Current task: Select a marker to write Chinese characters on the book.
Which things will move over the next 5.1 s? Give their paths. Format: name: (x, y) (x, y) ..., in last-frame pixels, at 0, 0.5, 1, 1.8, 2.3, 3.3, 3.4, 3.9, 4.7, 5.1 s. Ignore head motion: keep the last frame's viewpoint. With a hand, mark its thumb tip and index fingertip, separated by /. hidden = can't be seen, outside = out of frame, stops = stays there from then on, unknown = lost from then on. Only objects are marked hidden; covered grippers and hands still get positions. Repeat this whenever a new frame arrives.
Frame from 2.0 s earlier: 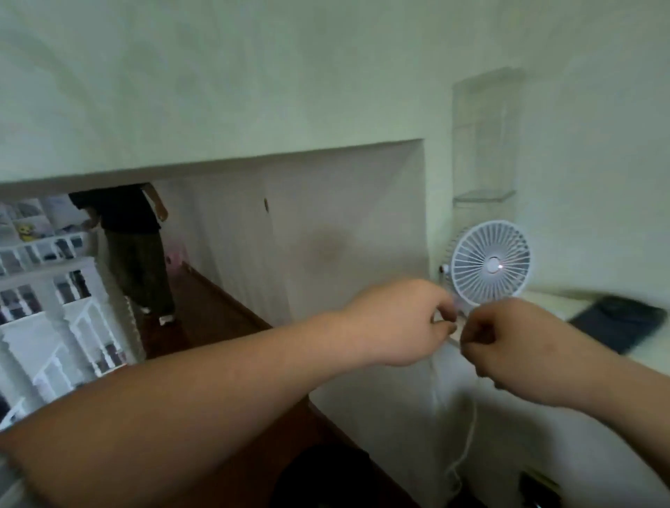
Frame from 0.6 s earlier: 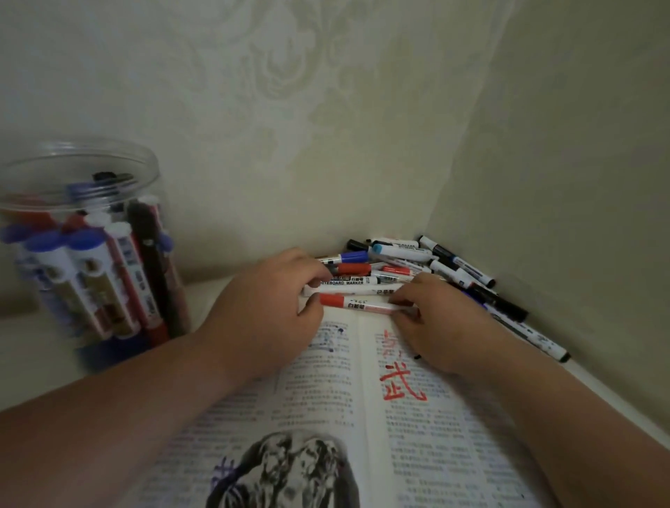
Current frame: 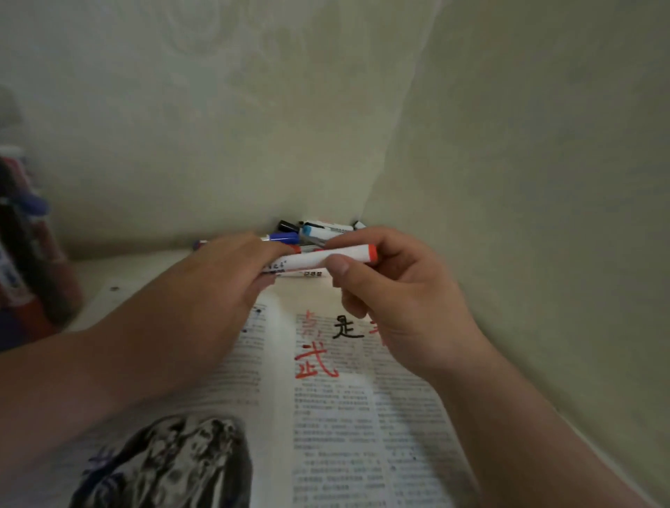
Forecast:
white marker with red end: (312, 260) (318, 265) (526, 238) (409, 296) (401, 303) (399, 304) (401, 301) (400, 312) stops
red marker cap: hidden hidden (249, 288) (267, 303) (279, 310) (283, 339) (285, 339) (284, 332) (285, 335) (287, 338)
left hand: (274, 269)/(294, 249) (298, 286)/(315, 275) (264, 304)/(290, 271) (302, 318)/(295, 300) (286, 310)/(300, 301) (295, 346)/(291, 341) (296, 345)/(291, 340) (292, 348)/(299, 327) (289, 351)/(299, 325) (293, 350)/(296, 335)
right hand: (328, 263)/(326, 253) (328, 256)/(317, 265) (490, 205)/(507, 227) (370, 317)/(372, 318) (361, 323)/(365, 326) (365, 324)/(370, 331) (368, 321)/(374, 328) (360, 345)/(368, 346) (374, 341)/(382, 344) (362, 332)/(371, 337)

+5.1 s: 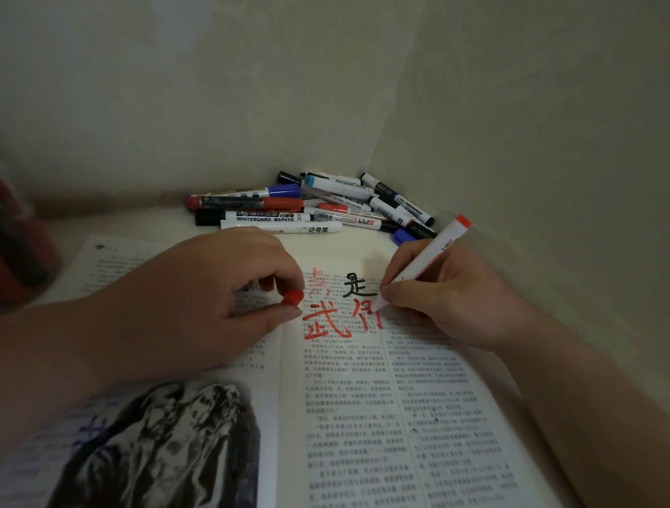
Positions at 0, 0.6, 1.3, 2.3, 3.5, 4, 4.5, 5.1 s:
white marker with red end: (423, 262) (422, 271) (395, 264) (327, 247) outside outside outside outside
red marker cap: (293, 297) (295, 301) (301, 307) (304, 316) outside outside outside hidden
left hand: (300, 310)/(303, 294) (303, 316)/(309, 290) (312, 315)/(316, 294) (321, 316)/(342, 268) (191, 193)/(187, 226) (201, 204)/(171, 241) (204, 202)/(175, 243) (206, 208)/(187, 234)
right hand: (376, 290)/(387, 295) (381, 307)/(390, 309) (353, 284)/(361, 274) (306, 290)/(335, 167) outside unknown

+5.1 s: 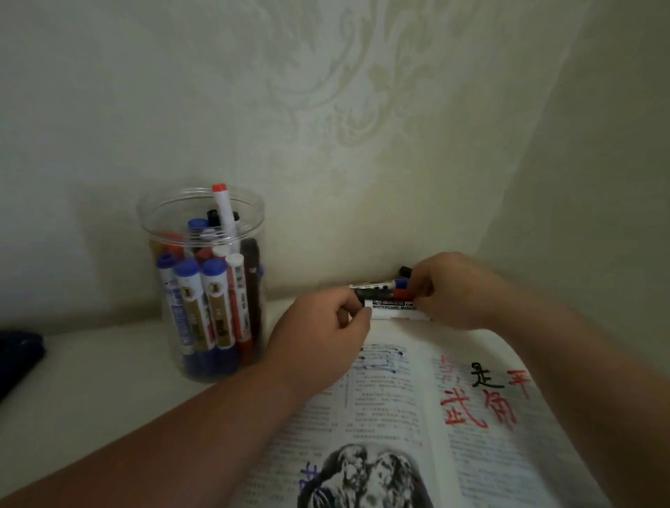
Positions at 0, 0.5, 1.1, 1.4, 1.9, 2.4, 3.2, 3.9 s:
all-white marker: (400, 313) (411, 286) (529, 341) (525, 327) (504, 337) (597, 302) (527, 329) (532, 329)
white marker cap: hidden hidden hidden hidden (485, 351) (474, 352) (459, 355) (454, 350)
left hand: (369, 304)/(355, 323) (376, 314)/(373, 319) (500, 357)/(487, 337) (490, 351)/(485, 336) (507, 357)/(500, 324) (487, 345)/(489, 324) (475, 362)/(480, 350) (471, 355)/(471, 342)
right hand: (418, 299)/(409, 298) (434, 312)/(435, 299) (526, 353)/(517, 343) (531, 317)/(519, 329) (542, 348)/(528, 340) (573, 293)/(593, 317) (496, 346)/(505, 356) (500, 347)/(508, 355)

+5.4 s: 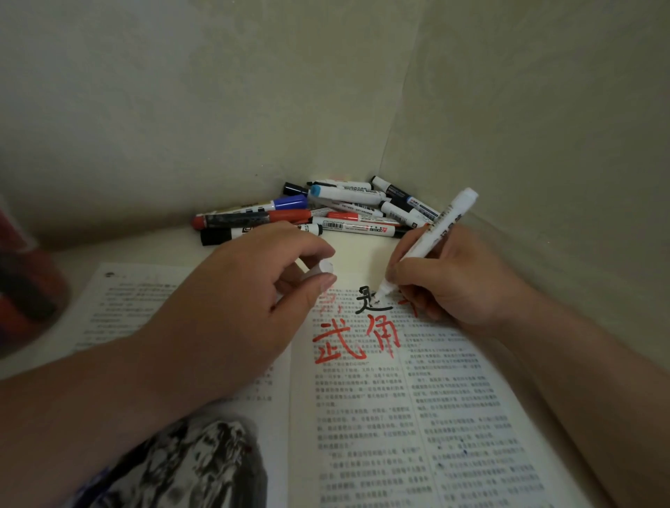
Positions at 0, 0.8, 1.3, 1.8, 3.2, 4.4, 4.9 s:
all-white marker: (427, 243) (453, 223) (427, 233) (383, 239) (245, 12) hidden hidden
white marker cap: (319, 269) (333, 282) (354, 311) (349, 311) (158, 141) hidden hidden
left hand: (333, 267)/(339, 255) (346, 285)/(353, 255) (378, 324)/(392, 224) (358, 324)/(375, 237) (176, 206)/(207, 176) (229, 199)/(248, 200) (223, 227)/(252, 225)
right hand: (389, 271)/(400, 280) (398, 248)/(402, 242) (380, 277)/(380, 282) (372, 244)/(380, 184) outside (153, 27)/(121, 19) (302, 245)/(292, 249)

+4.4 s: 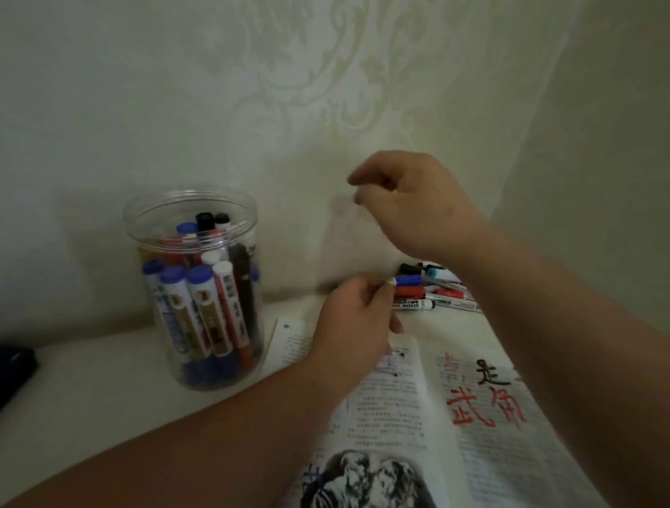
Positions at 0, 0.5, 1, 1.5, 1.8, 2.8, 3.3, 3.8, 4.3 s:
black whiteboard marker: (412, 304) (413, 313) (500, 323) (533, 338) (553, 341) (630, 355) (612, 367) (611, 364) (618, 360)
black marker cap: hidden hidden hidden hidden hidden (472, 350) (474, 361) (463, 361) (473, 353)
left hand: (385, 282)/(398, 284) (373, 301)/(399, 302) (462, 326)/(465, 301) (493, 347)/(488, 326) (514, 357)/(513, 326) (485, 362)/(481, 344) (469, 367)/(473, 359) (462, 362)/(480, 353) (472, 366)/(492, 325)
right hand: (367, 183)/(344, 176) (426, 319)/(416, 320) (521, 313)/(513, 320) (502, 339)/(486, 328) (520, 332)/(513, 331) (567, 370)/(567, 370) (546, 377)/(551, 380) (549, 377)/(554, 381) (556, 371)/(564, 379)

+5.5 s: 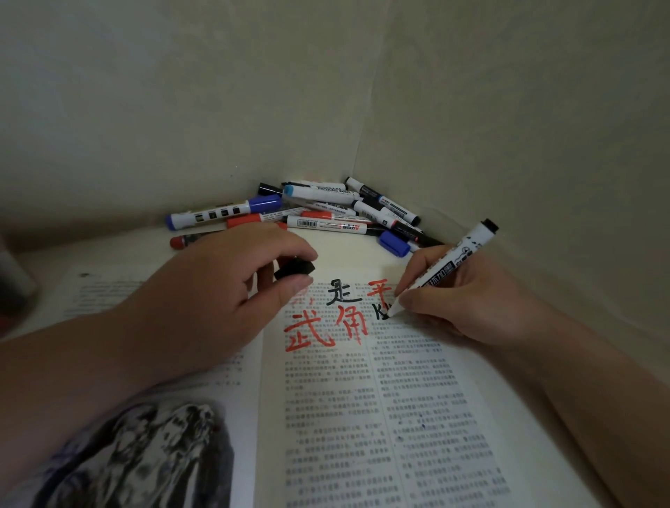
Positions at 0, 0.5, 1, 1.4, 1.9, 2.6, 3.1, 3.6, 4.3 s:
black whiteboard marker: (444, 267) (441, 277) (447, 268) (443, 266) (413, 210) (329, 243) (320, 250) (321, 253) outside
black marker cap: (295, 268) (294, 274) (293, 275) (292, 278) (300, 295) (302, 309) (300, 315) (299, 317) outside
left hand: (309, 276)/(318, 260) (311, 288)/(308, 268) (308, 285)/(312, 272) (310, 287)/(313, 275) (319, 311)/(333, 238) (327, 322)/(330, 213) (321, 319)/(323, 207) (293, 263)/(300, 233) (155, 169)/(159, 175)
right hand: (399, 296)/(403, 298) (397, 305)/(403, 307) (398, 301)/(405, 303) (403, 306)/(418, 307) (379, 226)/(375, 239) (293, 278)/(286, 272) (311, 241)/(328, 174) (324, 226)/(332, 173) outside

